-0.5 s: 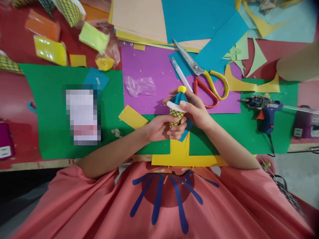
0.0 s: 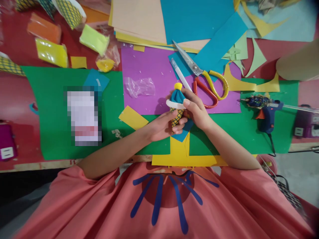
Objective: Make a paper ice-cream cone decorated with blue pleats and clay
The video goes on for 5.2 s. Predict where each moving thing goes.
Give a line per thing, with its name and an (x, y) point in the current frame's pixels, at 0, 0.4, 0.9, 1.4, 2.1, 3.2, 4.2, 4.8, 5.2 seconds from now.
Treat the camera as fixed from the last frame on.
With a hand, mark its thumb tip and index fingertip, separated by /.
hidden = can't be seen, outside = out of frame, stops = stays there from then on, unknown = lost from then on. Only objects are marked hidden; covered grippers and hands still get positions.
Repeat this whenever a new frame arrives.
paper ice-cream cone with blue pleats, white clay rim and yellow ball: (177, 105) (176, 105) (175, 107) (180, 105) (172, 105) (175, 99) (176, 101) (179, 98) (178, 98)
left hand: (180, 109)/(186, 116) (186, 117)/(183, 117) (187, 123)/(179, 122) (186, 114)/(183, 118) (178, 124)/(175, 123) (168, 106)/(170, 104) (175, 116)/(170, 111) (166, 110)/(169, 105) (173, 113)/(169, 106)
right hand: (181, 99)/(171, 95) (179, 98)/(172, 95) (174, 105)/(171, 96) (183, 94)/(174, 95) (172, 117)/(166, 103) (169, 113)/(169, 85) (170, 113)/(172, 91) (171, 110)/(175, 90) (173, 110)/(174, 91)

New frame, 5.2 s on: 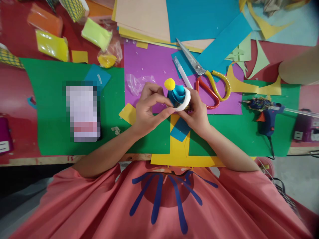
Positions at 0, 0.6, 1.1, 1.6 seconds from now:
left hand: (174, 112)/(171, 105) (170, 107)/(170, 101) (174, 109)/(171, 102) (168, 103)/(166, 102)
right hand: (174, 109)/(176, 90) (174, 109)/(174, 97) (177, 108)/(176, 99) (171, 108)/(171, 94)

